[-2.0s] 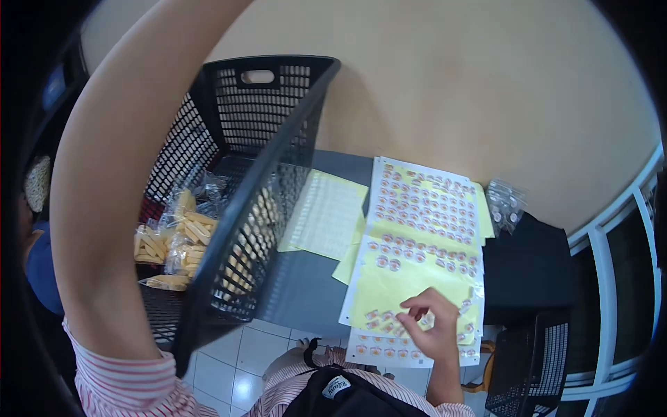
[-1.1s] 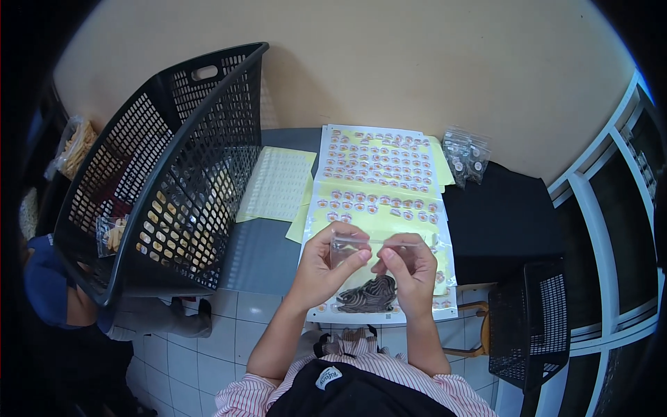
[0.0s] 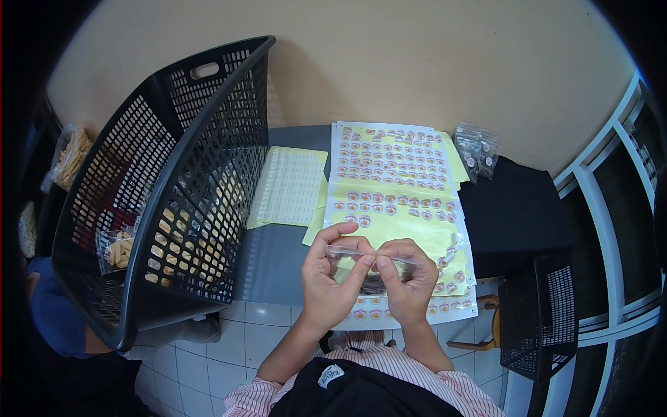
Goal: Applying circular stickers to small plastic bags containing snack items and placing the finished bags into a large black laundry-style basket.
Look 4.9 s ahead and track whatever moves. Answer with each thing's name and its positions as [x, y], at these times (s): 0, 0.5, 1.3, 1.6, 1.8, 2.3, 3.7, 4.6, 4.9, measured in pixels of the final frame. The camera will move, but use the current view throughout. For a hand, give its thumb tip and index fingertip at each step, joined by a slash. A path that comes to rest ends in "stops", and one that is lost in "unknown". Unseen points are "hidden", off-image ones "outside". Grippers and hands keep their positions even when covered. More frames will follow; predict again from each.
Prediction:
clear bag of dark spiral snacks: [370, 271] [363, 268] [366, 264] [371, 265] [373, 267] [334, 297] [379, 250] [388, 238] [392, 240]
left hand: [370, 258]/[352, 225] [346, 251]/[327, 215] [340, 250]/[317, 202] [355, 251]/[322, 212] [352, 255]/[322, 226] [321, 300]/[310, 249] [424, 281]/[431, 263] [434, 271]/[444, 246] [437, 273]/[448, 245]
right hand: [376, 261]/[379, 256] [384, 253]/[382, 252] [389, 255]/[383, 250] [394, 259]/[399, 254] [392, 260]/[397, 258] [343, 309]/[349, 305] [448, 268]/[447, 262] [458, 250]/[461, 249] [458, 247]/[461, 247]

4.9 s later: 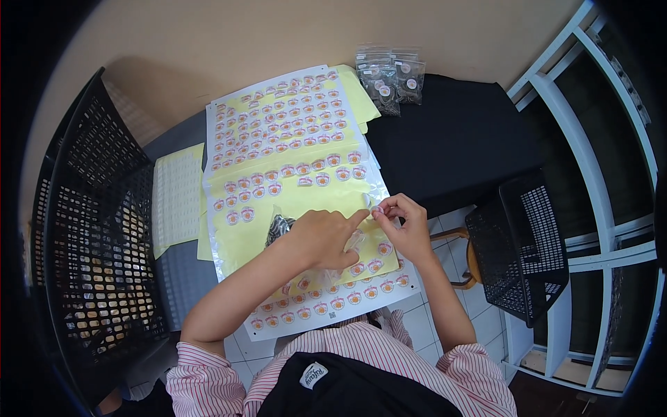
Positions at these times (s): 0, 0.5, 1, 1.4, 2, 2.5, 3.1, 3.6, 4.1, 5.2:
clear bag of dark spiral snacks: [281, 229] [243, 246] [250, 238] [253, 230] [259, 212] [246, 230] [252, 230] [208, 278] [225, 286] [256, 256]
round logo sticker: hidden hidden hidden [358, 221] [357, 214] [283, 216] [266, 232] [230, 285] [229, 283] [265, 256]
round logo sticker: [376, 212] [329, 217] [330, 221] [327, 223] stops
left hand: [349, 255]/[360, 212] [307, 256]/[318, 214] [312, 257]/[324, 220] [309, 252]/[319, 221] [227, 183]/[237, 179] [206, 206]/[216, 203] [210, 207]/[222, 204] [208, 205]/[222, 228] [250, 240]/[272, 220] [213, 250]/[248, 222]
right hand: [376, 210]/[381, 209] [336, 223]/[337, 220] [340, 233]/[338, 228] [361, 222]/[363, 219] [352, 214]/[355, 214] [273, 228]/[276, 223] [266, 244]/[262, 238] [232, 291]/[224, 288] [231, 288]/[222, 281] [262, 265]/[288, 198]

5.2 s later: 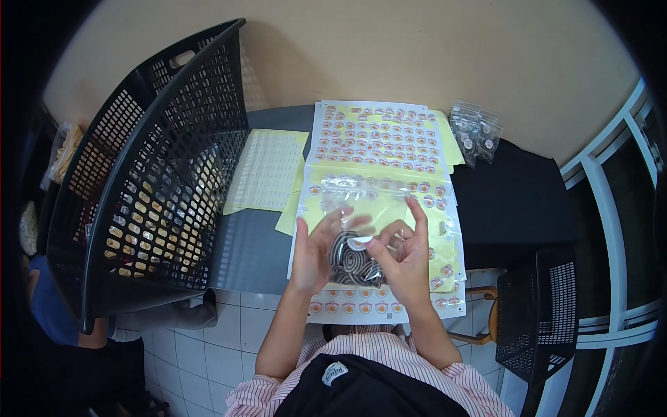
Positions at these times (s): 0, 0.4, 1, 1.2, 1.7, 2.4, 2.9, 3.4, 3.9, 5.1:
clear bag of dark spiral snacks: [357, 238] [329, 247] [308, 271] [270, 282] [239, 294] [234, 283] [235, 274] [245, 242] [249, 244] [288, 232]
round logo sticker: [359, 243] [329, 249] [307, 278] [275, 287] [234, 295] [232, 283] [230, 274] hidden hidden [287, 228]
yellow sheet of small white labels: [266, 171] [266, 171] [266, 171] [266, 171] [266, 171] [255, 158] [263, 248] [278, 249] [279, 250] [252, 238]
left hand: [322, 219]/[353, 209] [332, 258]/[325, 236] [301, 276]/[302, 266] [266, 283]/[268, 280] [223, 293]/[246, 278] [219, 280]/[246, 268] [220, 269]/[240, 261] [235, 234]/[250, 231] [239, 237]/[255, 235] [277, 227]/[278, 216]
right hand: [366, 245]/[401, 200] [330, 235]/[359, 191] [313, 280]/[322, 221] [288, 299]/[285, 242] [277, 215]/[281, 184] [270, 186]/[269, 184] [285, 308]/[279, 295] [296, 214]/[295, 193] [296, 211]/[295, 198] [325, 194]/[323, 191]

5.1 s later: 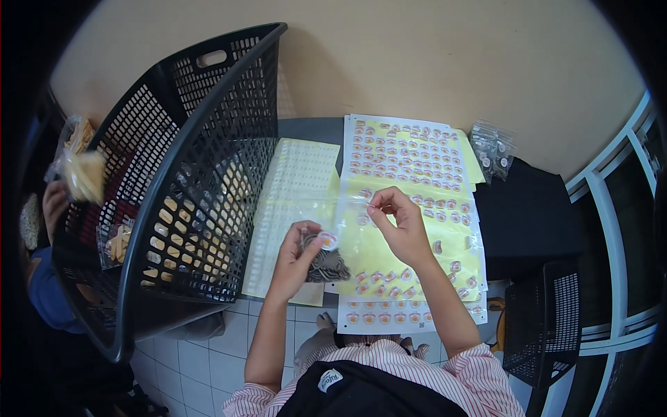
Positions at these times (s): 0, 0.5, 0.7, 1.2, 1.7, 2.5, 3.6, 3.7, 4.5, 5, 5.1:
clear bag of dark spiral snacks: [328, 245] [401, 257] [422, 259] [457, 262] [474, 262] [476, 256] [490, 166] [490, 165] [501, 157] stops
round logo sticker: [327, 241] [416, 254] [439, 254] [480, 259] [493, 263] [493, 260] [493, 167] [493, 167] hidden hidden hidden
small white label: [370, 206] [439, 222] [459, 222] [481, 233] [495, 235] [483, 233] [488, 149] [486, 147] hidden hidden hidden
left hand: [319, 239]/[318, 228] [410, 249]/[405, 222] [432, 248]/[429, 217] [474, 259]/[473, 222] [487, 262]/[489, 225] [484, 259]/[481, 223] [272, 294]/[257, 286] [269, 296]/[256, 287] [259, 333]/[261, 330] [42, 201]/[39, 180] [69, 163]/[67, 147]
right hand: [371, 210]/[369, 206] [437, 224]/[442, 219] [461, 225]/[460, 219] [486, 231]/[492, 209] [498, 234]/[509, 209] [498, 240]/[516, 211] [492, 179]/[499, 173] [492, 178]/[503, 172] [479, 161]/[486, 143] [207, 199]/[180, 141] [186, 210]/[163, 153]

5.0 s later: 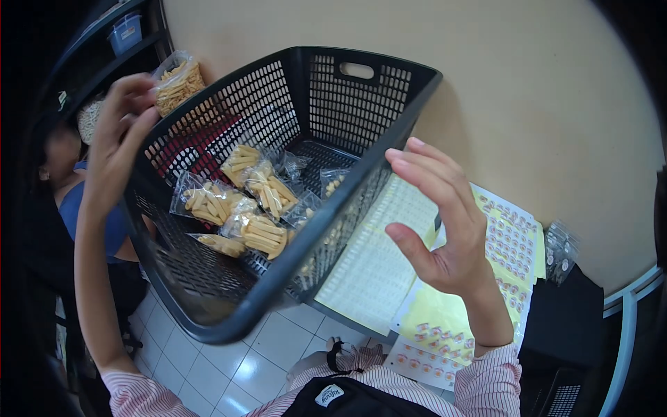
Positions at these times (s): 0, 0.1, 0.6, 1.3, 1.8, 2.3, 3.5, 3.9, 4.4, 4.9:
clear bag of dark spiral snacks: [293, 167] [293, 167] [293, 167] [293, 167] [290, 163] [293, 165] hidden [548, 130] [520, 296] [461, 328]
left hand: [148, 114]/[152, 90] [199, 96]/[200, 78] [294, 128]/[295, 118] [289, 200]/[301, 188] [283, 197]/[301, 188] [303, 203]/[304, 165] outside [601, 141]/[544, 74] [505, 341]/[523, 261] [453, 319]/[459, 300]
right hand: [386, 226]/[397, 168] [360, 226]/[363, 164] [335, 249]/[334, 194] [334, 257]/[327, 211] [336, 256]/[327, 213] [338, 258]/[326, 214] [387, 242]/[402, 158] [593, 248]/[587, 183] [520, 303]/[544, 254] [473, 302]/[477, 289]

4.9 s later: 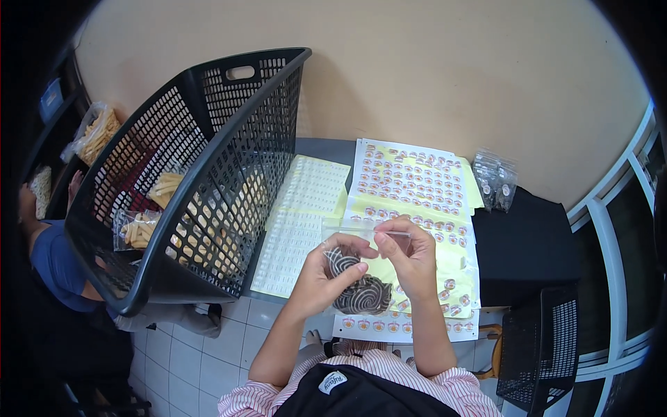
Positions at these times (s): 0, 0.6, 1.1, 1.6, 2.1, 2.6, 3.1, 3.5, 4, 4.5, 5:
clear bag of dark spiral snacks: [361, 269] [355, 257] [345, 265] [335, 262] [334, 259] [328, 258] [333, 261] [331, 263] [337, 265] stops
left hand: [364, 265]/[364, 245] [355, 245]/[354, 238] [350, 254]/[348, 248] [336, 250]/[334, 244] [337, 248]/[334, 243] [307, 246]/[304, 240] [318, 249]/[317, 242] [320, 254]/[320, 245] [332, 256]/[327, 248] [335, 257]/[318, 225] [341, 257]/[315, 207]
right hand: [375, 242]/[377, 229] [361, 243]/[365, 236] [354, 253]/[359, 247] [340, 249]/[346, 244] [344, 246]/[349, 244] [345, 249]/[351, 245] [348, 254]/[354, 251] [346, 255]/[351, 251] [348, 259]/[354, 253] stops

